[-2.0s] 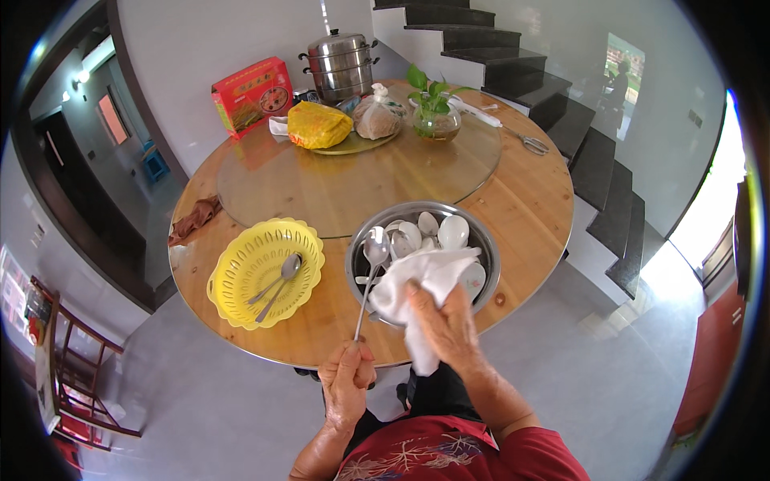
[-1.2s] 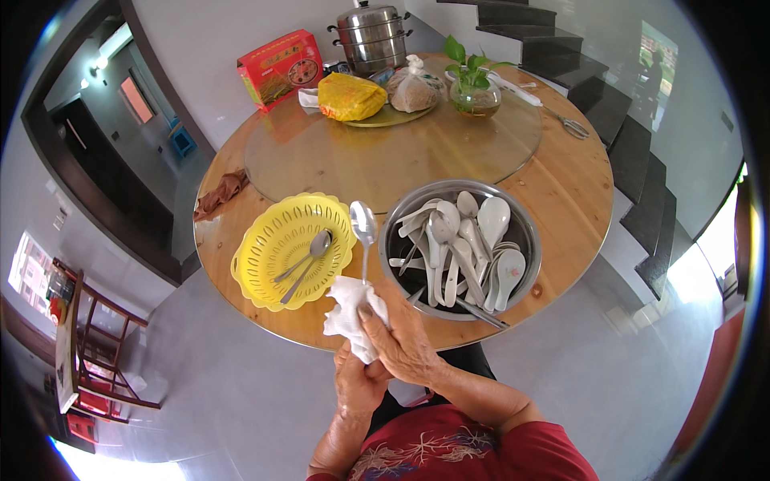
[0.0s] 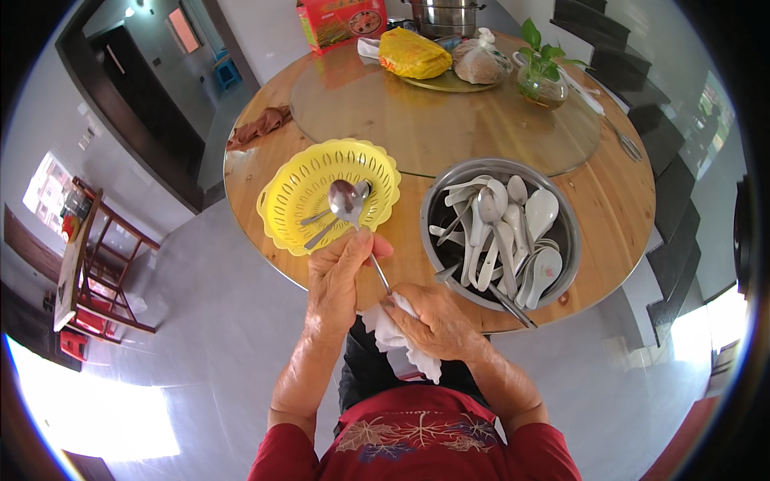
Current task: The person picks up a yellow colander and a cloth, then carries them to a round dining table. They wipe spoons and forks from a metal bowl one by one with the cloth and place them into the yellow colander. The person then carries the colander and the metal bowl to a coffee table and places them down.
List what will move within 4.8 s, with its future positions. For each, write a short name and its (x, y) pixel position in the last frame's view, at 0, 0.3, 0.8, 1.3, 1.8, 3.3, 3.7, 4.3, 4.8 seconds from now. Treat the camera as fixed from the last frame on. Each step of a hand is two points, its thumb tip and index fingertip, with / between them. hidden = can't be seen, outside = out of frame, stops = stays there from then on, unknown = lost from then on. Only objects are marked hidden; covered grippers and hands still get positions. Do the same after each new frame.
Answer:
white cloth: (399, 334) (414, 355) (398, 259) (442, 262) (386, 315) (441, 359) (442, 359) (437, 358) (455, 311)
long thin metal spoon: (363, 238) (354, 250) (381, 262) (391, 299) (361, 256) (340, 210) stops
metal spoon: (497, 234) (497, 234) (497, 234) (497, 234) (497, 234) (497, 234) (485, 223) (460, 177) (413, 242)
left hand: (364, 235)/(385, 249) (337, 232)/(359, 248) (379, 287)/(391, 303) (384, 315)/(396, 327) (357, 270)/(372, 271) (508, 256)/(485, 242) (493, 245)/(474, 239) (469, 189)/(465, 193) (410, 282)/(414, 273)
right hand: (388, 306)/(395, 305) (404, 335)/(416, 335) (396, 262)/(397, 237) (465, 217)/(451, 224) (376, 306)/(375, 281) (427, 354)/(426, 340) (425, 352)/(427, 337) (424, 354)/(425, 337) (442, 316)/(459, 294)

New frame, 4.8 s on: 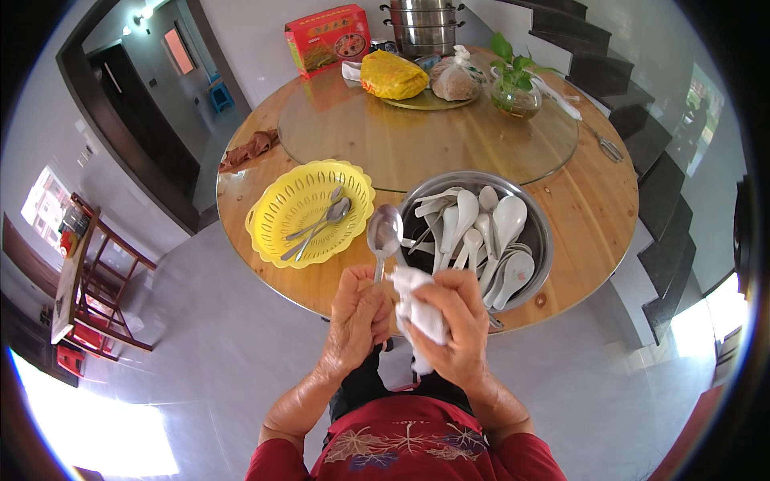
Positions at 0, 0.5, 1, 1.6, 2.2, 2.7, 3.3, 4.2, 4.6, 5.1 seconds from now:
white cloth: (417, 310) (455, 251) (377, 291) (415, 285) (419, 285) (422, 292) (387, 276) (398, 255) (352, 303) (338, 305)
metal spoon: (381, 250) (384, 280) (378, 262) (393, 281) (395, 281) (400, 285) (380, 270) (367, 297) (330, 286) (318, 267)
left hand: (378, 287)/(383, 279) (377, 313)/(378, 313) (374, 306)/(378, 308) (387, 317)/(387, 318) (393, 317)/(393, 318) (393, 316)/(394, 315) (375, 314)/(381, 308) (365, 318)/(373, 317) (338, 312)/(343, 292) (321, 292)/(326, 283)
right hand: (407, 316)/(419, 294) (465, 226)/(483, 217) (379, 287)/(378, 273) (408, 270)/(416, 250) (411, 272)/(417, 262) (421, 276)/(424, 265) (377, 277)/(377, 250) (414, 221)/(391, 222) (344, 301)/(345, 280) (343, 309)/(340, 280)

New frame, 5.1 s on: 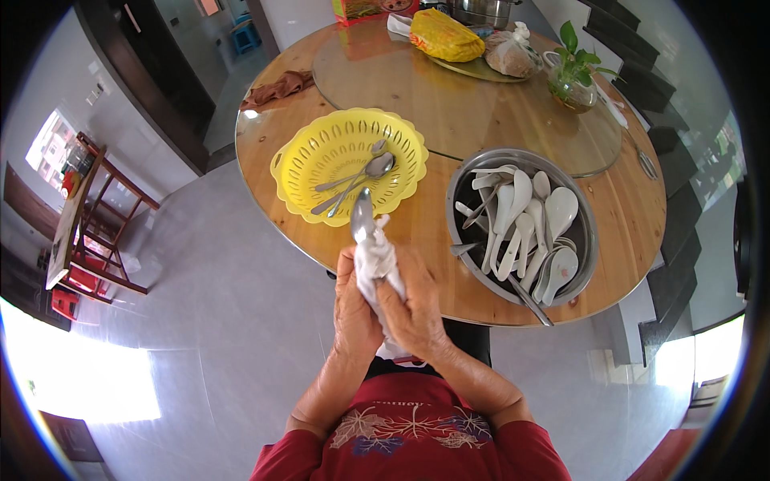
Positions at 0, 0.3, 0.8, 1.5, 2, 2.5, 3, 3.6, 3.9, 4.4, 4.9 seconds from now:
white cloth: (380, 277) (384, 300) (407, 328) (403, 352) (406, 289) (398, 304) (397, 305) (398, 305) (400, 305) (407, 313) (398, 241)
metal spoon: (365, 231) (363, 237) (389, 271) (361, 284) (390, 295) (368, 185) (367, 172) (375, 184) stops
metal spoon: hidden hidden hidden hidden hidden (477, 211) (477, 211) (487, 195) (476, 167) (391, 233) (381, 279)
left hand: (360, 259)/(367, 249) (363, 253)/(362, 252) (373, 263)/(384, 265) (343, 243)/(369, 230) (379, 278)/(399, 278) (388, 189)/(378, 160) (379, 173)/(391, 148) (471, 207)/(459, 206) (445, 189)/(439, 201) (372, 272)/(382, 281) (374, 313)/(382, 321)
right hand: (384, 282)/(386, 248) (391, 307)/(391, 295) (407, 322)/(404, 316) (406, 358)/(410, 342) (398, 287)/(409, 270) (412, 320)/(416, 308) (410, 321)/(417, 302) (408, 322)/(421, 303) (410, 320)/(419, 299) (411, 320)/(418, 301) (400, 229)/(405, 207)

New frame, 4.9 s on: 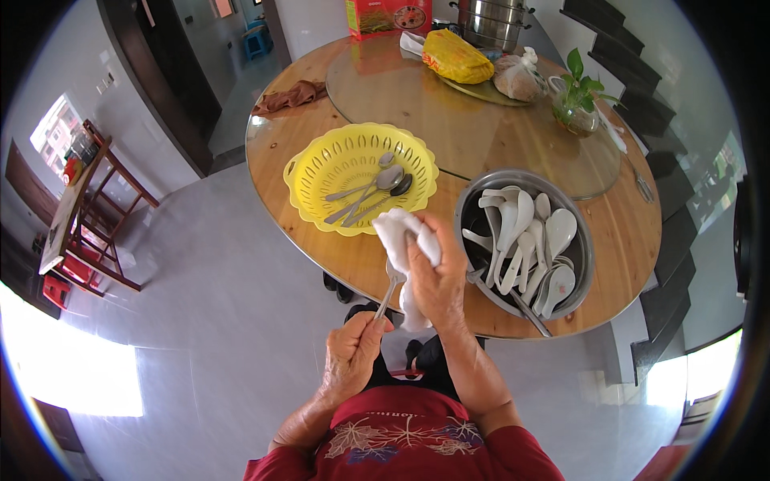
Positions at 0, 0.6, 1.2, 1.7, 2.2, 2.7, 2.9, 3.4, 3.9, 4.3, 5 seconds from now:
white cloth: (408, 253) (396, 248) (373, 281) (365, 286) (387, 301) (394, 329) (387, 322) (390, 327) (366, 290) (406, 374) (399, 343)
metal spoon: (390, 289) (380, 287) (362, 293) (344, 272) (369, 264) (358, 268) (355, 263) (345, 292) (361, 275) (344, 289) (368, 275)
left hand: (381, 321)/(387, 329) (374, 312)/(381, 320) (371, 317)/(379, 317) (353, 305)/(372, 305) (329, 284)/(342, 276) (341, 244)/(348, 249) (339, 240)/(338, 230) (321, 253)/(347, 240) (344, 267)/(368, 253) (311, 253)/(335, 240) (353, 271)/(373, 261)
right hand: (411, 241)/(416, 220) (409, 224)/(397, 210) (372, 263)/(368, 240) (365, 278)/(362, 268) (378, 284)/(374, 278) (387, 316)/(381, 312) (386, 322)/(390, 314) (380, 327)/(388, 306) (372, 307)/(368, 283) (401, 366)/(396, 354) (387, 340)/(392, 330)

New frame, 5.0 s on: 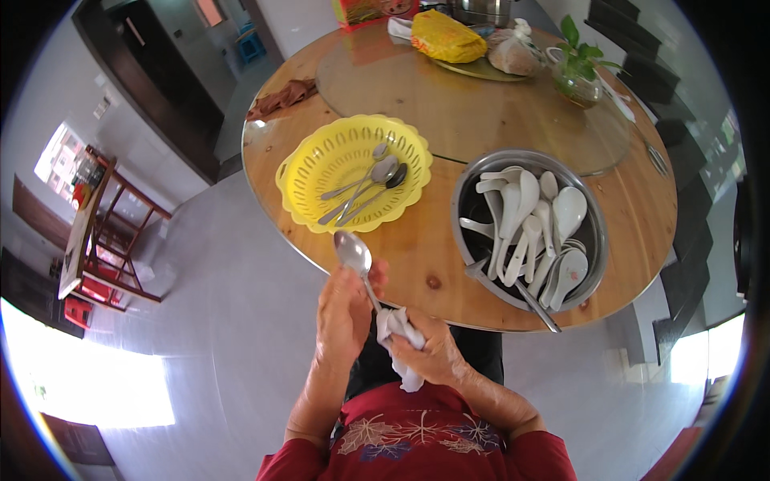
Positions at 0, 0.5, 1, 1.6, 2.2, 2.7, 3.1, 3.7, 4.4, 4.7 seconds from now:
white cloth: (401, 342) (412, 326) (420, 313) (419, 314) (448, 313) (533, 346) (564, 332) (431, 302) (418, 290) (437, 279)
metal spoon: (363, 274) (332, 160) (373, 179) (368, 189) stops
metal spoon: (550, 203) (550, 203) (550, 203) (550, 203) (526, 195) (507, 199) (473, 209) (445, 271) (429, 282) (412, 302)
round metal bowl: (529, 230) (529, 230) (529, 230) (529, 230) (532, 232) (546, 234) stops
left hand: (346, 272)/(367, 260) (334, 196)/(344, 192) (358, 192)/(356, 182) (546, 255)/(545, 223) (511, 203)/(514, 188) (470, 218)/(482, 202) (468, 264)/(484, 241) (425, 318)/(432, 299) (414, 318)/(419, 304) (408, 314)/(403, 294)
right hand: (388, 339)/(393, 329) (408, 335)/(419, 325) (421, 321)/(435, 315) (417, 325)/(430, 312) (443, 313)/(442, 298) (538, 329)/(534, 322) (577, 313)/(571, 308) (439, 298)/(444, 283) (420, 282)/(421, 253) (441, 239)/(440, 222)

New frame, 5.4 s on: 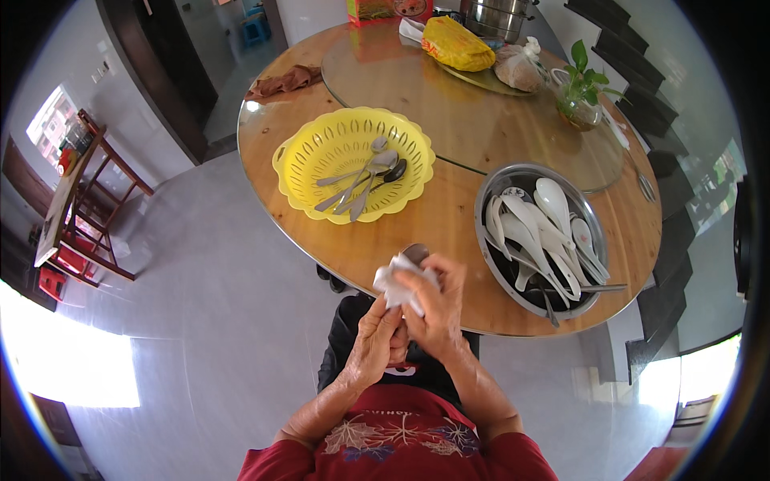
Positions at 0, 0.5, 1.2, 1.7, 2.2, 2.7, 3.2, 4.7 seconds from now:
white cloth: (403, 284) (403, 298) (406, 319) (411, 327) (407, 359) (399, 352) (400, 313) (379, 308)
metal spoon: (409, 267) (392, 265) (405, 279) (404, 279) (388, 279) (374, 276) (389, 327) (354, 290)
left hand: (395, 307)/(408, 307) (384, 297)/(397, 288) (388, 310)/(401, 297) (396, 268)/(401, 268) (374, 241)/(382, 261) (357, 257)/(376, 256) (390, 292)/(402, 282) (351, 278)/(365, 252)
right hand: (408, 296)/(406, 268) (394, 284)/(384, 273) (392, 295)/(377, 289) (393, 302)/(385, 309) (393, 350)/(387, 351) (396, 356)/(389, 351) (391, 308)/(398, 270) (363, 317)/(370, 285)

